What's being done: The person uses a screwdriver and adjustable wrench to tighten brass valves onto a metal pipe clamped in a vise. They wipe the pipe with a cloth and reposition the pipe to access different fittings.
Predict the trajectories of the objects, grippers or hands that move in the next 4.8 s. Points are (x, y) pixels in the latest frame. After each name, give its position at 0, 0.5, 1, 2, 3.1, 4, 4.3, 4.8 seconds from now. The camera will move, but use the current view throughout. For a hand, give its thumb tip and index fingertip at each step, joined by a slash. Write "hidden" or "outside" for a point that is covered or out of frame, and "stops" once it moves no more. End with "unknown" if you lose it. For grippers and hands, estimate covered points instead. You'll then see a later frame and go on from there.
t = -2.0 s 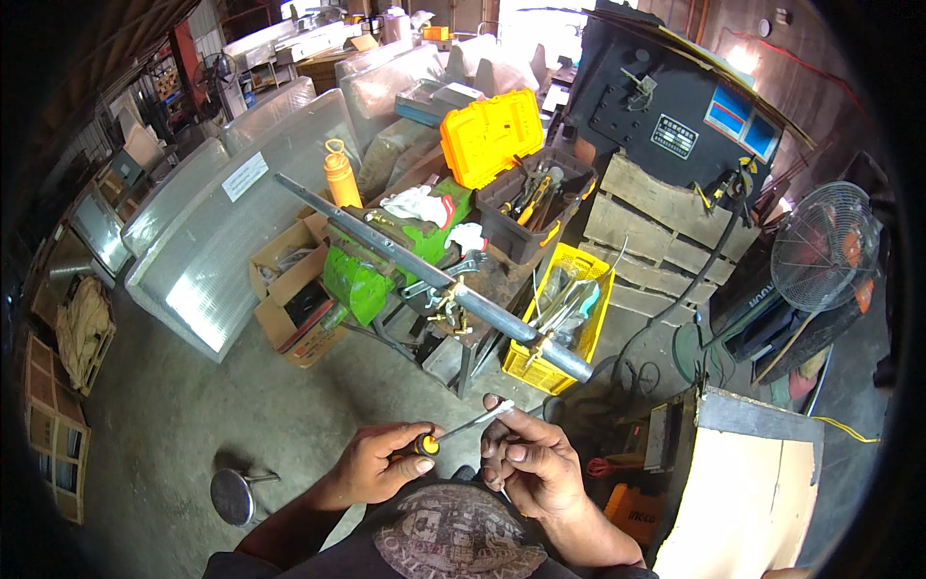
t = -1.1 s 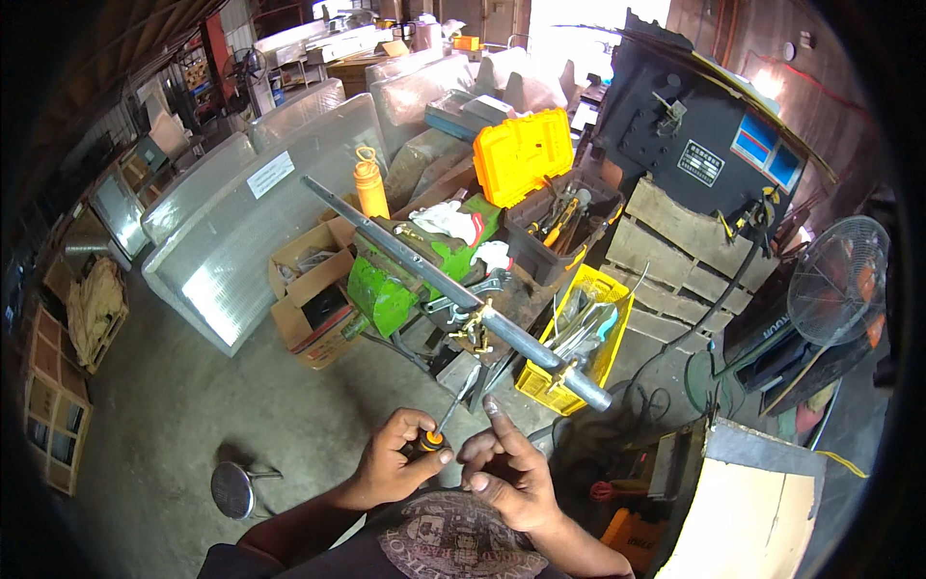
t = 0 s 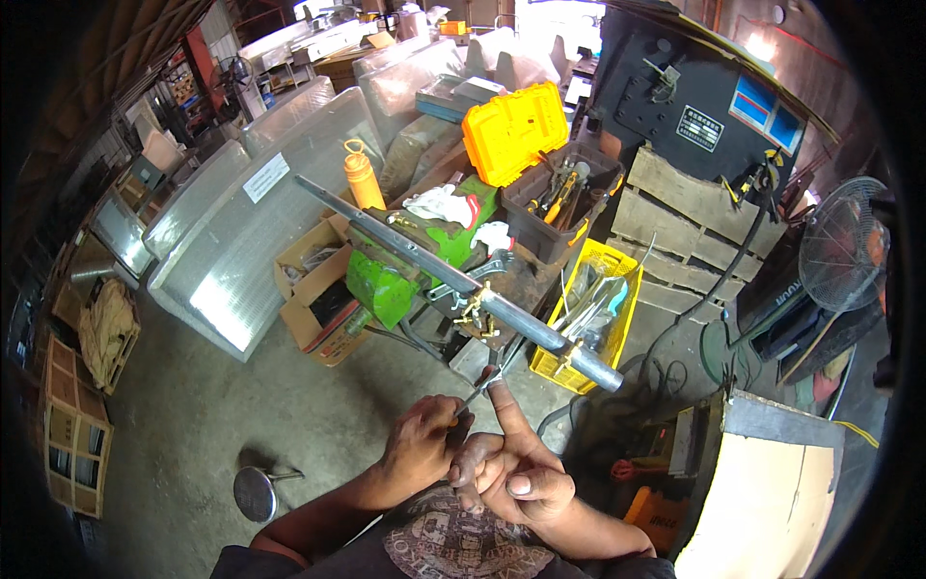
yellow and black screwdriver: (466, 404) (468, 399) (425, 402) (310, 358) (319, 361) (319, 369) (316, 354) (319, 273)
left hand: (467, 427)/(460, 417) (458, 418)/(456, 409) (430, 419)/(421, 412) (321, 355)/(317, 356) (324, 366)/(320, 367) (327, 367)/(323, 368) (324, 347)/(322, 348) (305, 282)/(322, 284)
right hand: (523, 488)/(488, 377) (548, 465)/(502, 365) (562, 431)/(535, 326) (417, 305)/(433, 251) (431, 302)/(447, 262) (424, 296)/(439, 268) (406, 286)/(426, 265) (318, 262)/(325, 254)

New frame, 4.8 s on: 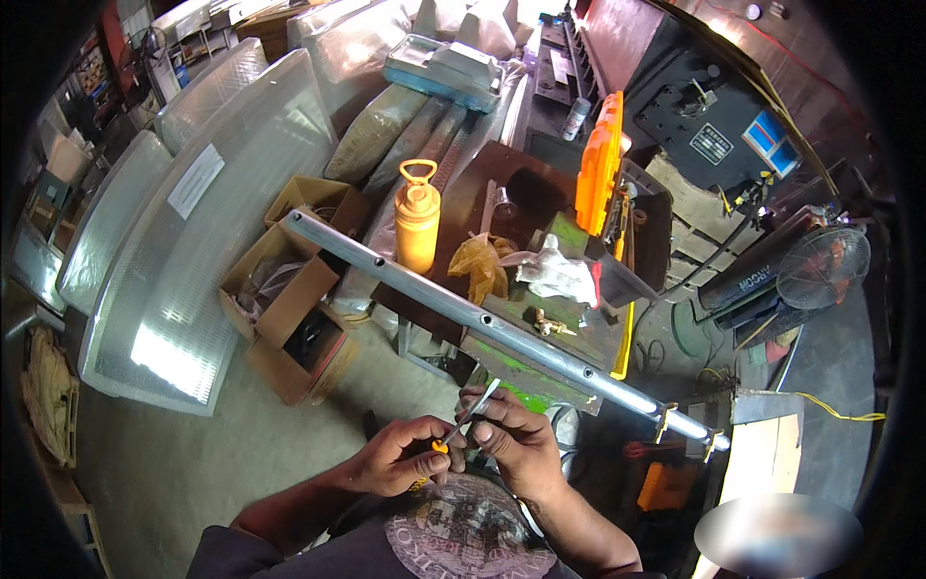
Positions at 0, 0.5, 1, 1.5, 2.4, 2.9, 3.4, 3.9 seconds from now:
yellow and black screwdriver: (453, 433) (479, 440) (481, 466) (488, 439) (489, 465) (369, 380) (381, 376) (435, 324)
left hand: (444, 458)/(460, 445) (474, 470)/(483, 463) (488, 484)/(497, 477) (476, 459)/(494, 462) (475, 467)/(501, 492) (368, 382)/(376, 384) (385, 382)/(378, 381) (421, 332)/(427, 319)
right hand: (472, 433)/(464, 408) (502, 421)/(497, 412) (580, 397)/(564, 382) (540, 421)/(505, 397) (557, 422)/(537, 417) (500, 408)/(518, 355) (473, 377)/(496, 326) (572, 351)/(599, 326)

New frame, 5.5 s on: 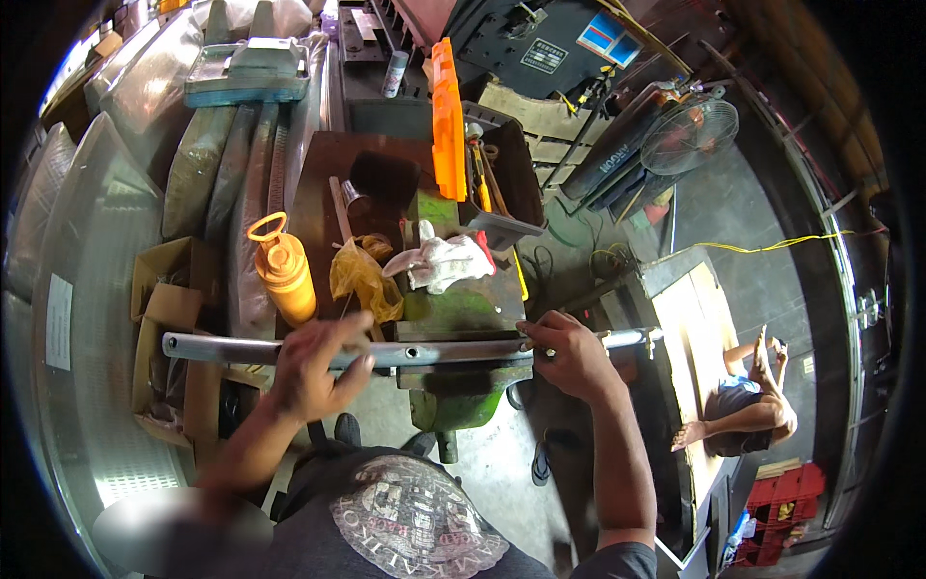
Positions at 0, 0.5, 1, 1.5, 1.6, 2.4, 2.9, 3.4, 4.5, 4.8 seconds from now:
brass valve: (548, 352) (544, 353) (531, 348) (532, 358) (530, 359) (518, 343) (526, 346) (504, 338) (518, 322) (523, 341)
left hand: (364, 370)/(362, 332) (377, 339)/(375, 299) (378, 340)/(379, 304) (379, 341)/(379, 310) (378, 341)/(378, 310) (509, 381)/(511, 351) (519, 359)/(507, 347) (507, 346)/(485, 339) (522, 324)/(512, 304) (522, 370)/(537, 349)
right hand: (544, 357)/(524, 325) (544, 357)/(520, 323) (535, 351)/(521, 323) (530, 336)/(532, 322) (529, 337)/(531, 322) (524, 326)/(528, 322) (541, 322)/(537, 312) (602, 286)/(604, 271) (590, 288)/(590, 277) (592, 287)/(593, 273)

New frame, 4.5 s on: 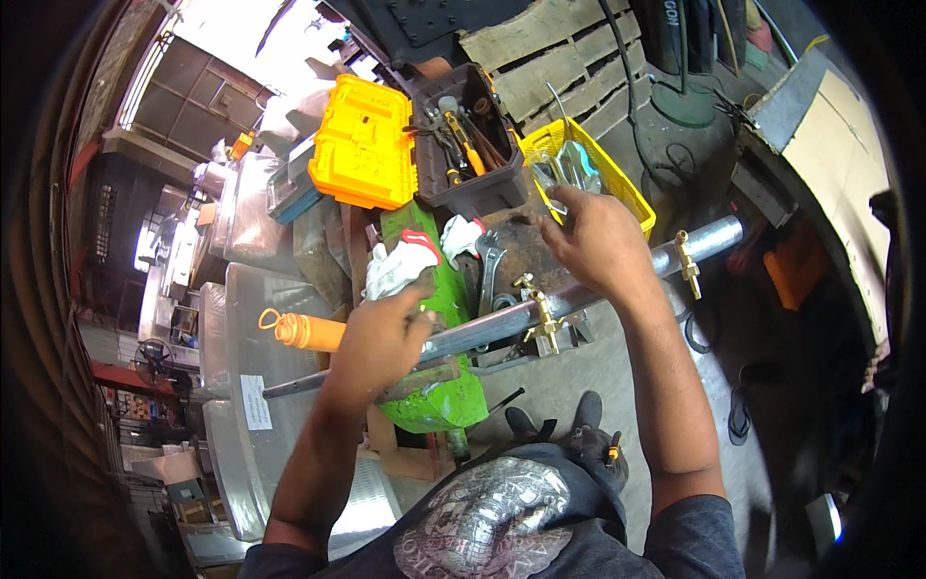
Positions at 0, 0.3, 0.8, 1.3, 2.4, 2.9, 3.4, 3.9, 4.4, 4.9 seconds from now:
brass valve: (430, 321) (415, 346) (409, 360) (406, 337) (434, 344) (423, 348) (437, 328) (427, 353) (434, 327) (440, 342)
left hand: (428, 323)/(429, 301) (451, 373)/(456, 346) (405, 386)/(394, 379) (393, 336)/(389, 339) (419, 388)/(406, 374) (414, 372)/(403, 360) (431, 317)/(420, 320) (421, 379)/(409, 371) (421, 323)/(413, 321) (479, 369)/(458, 360)

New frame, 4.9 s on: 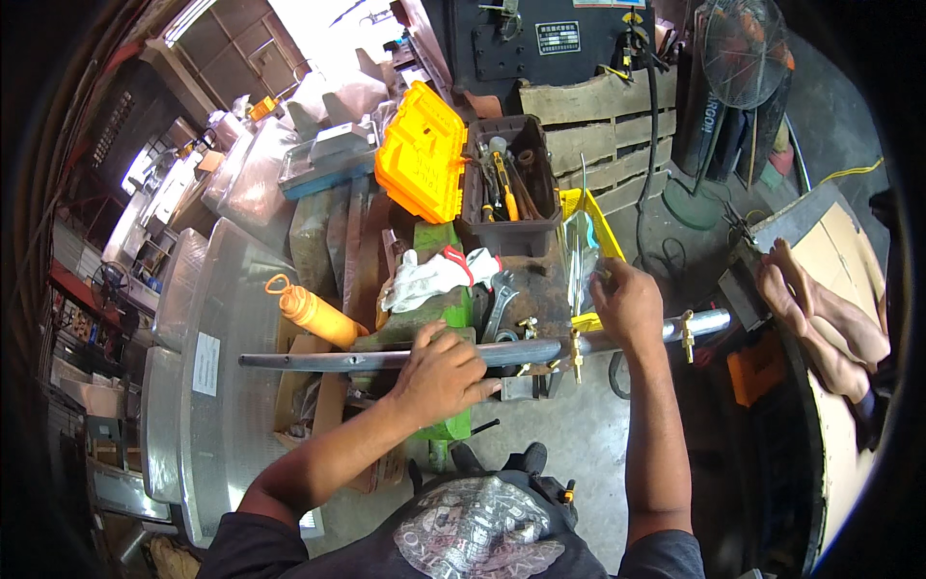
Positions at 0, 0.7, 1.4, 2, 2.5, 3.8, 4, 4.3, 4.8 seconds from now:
brass valve: (444, 353) (445, 370) (429, 353) (436, 351) (447, 345) (461, 341) stops
large silver adjustable wrench: (496, 310) (496, 310) (496, 310) (496, 310) (496, 310) (503, 292) (539, 307) (569, 443) (479, 418)
left hand: (492, 387)/(473, 375) (448, 396)/(436, 365) (414, 352)/(402, 347) (460, 352)/(423, 356) (454, 364)/(443, 337) (390, 498)/(385, 490) (398, 488)/(394, 477) (432, 467)/(436, 451) (482, 492)/(506, 465)
right hand: (594, 279)/(603, 266) (611, 276)/(616, 265) (596, 286)/(602, 272) (600, 284)/(607, 270) (598, 286)/(603, 270) (495, 303)/(527, 270) (525, 312)/(524, 301) (556, 444)/(576, 410) (478, 426)/(505, 407)

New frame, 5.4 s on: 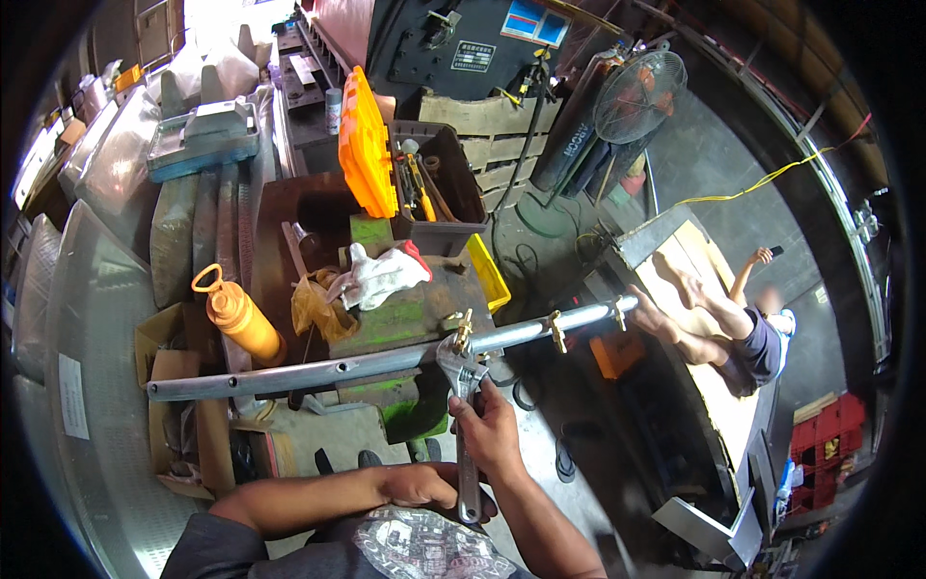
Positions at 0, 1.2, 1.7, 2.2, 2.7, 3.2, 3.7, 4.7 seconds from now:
brass valve: (463, 333) (441, 363) (378, 386) (421, 351) (464, 340) (453, 335) (458, 334) (422, 396)
large silver adjustable wrench: (467, 427) (355, 327) (415, 292) (514, 328) (501, 408) (487, 419) (489, 426) (321, 386)
left hand: (469, 508)/(489, 508) (289, 288)/(283, 301) (464, 206)/(446, 206) (596, 314)/(584, 292) (581, 467)/(597, 442) (471, 473)/(470, 454) (547, 471)/(521, 442) (241, 319)/(222, 333)
right hand: (451, 399)/(457, 391) (583, 351)/(582, 339) (561, 283)/(566, 274) (561, 285)/(557, 276) (551, 289)/(556, 276) (559, 296)/(561, 291) (562, 297)/(562, 291) (557, 309)/(560, 298)

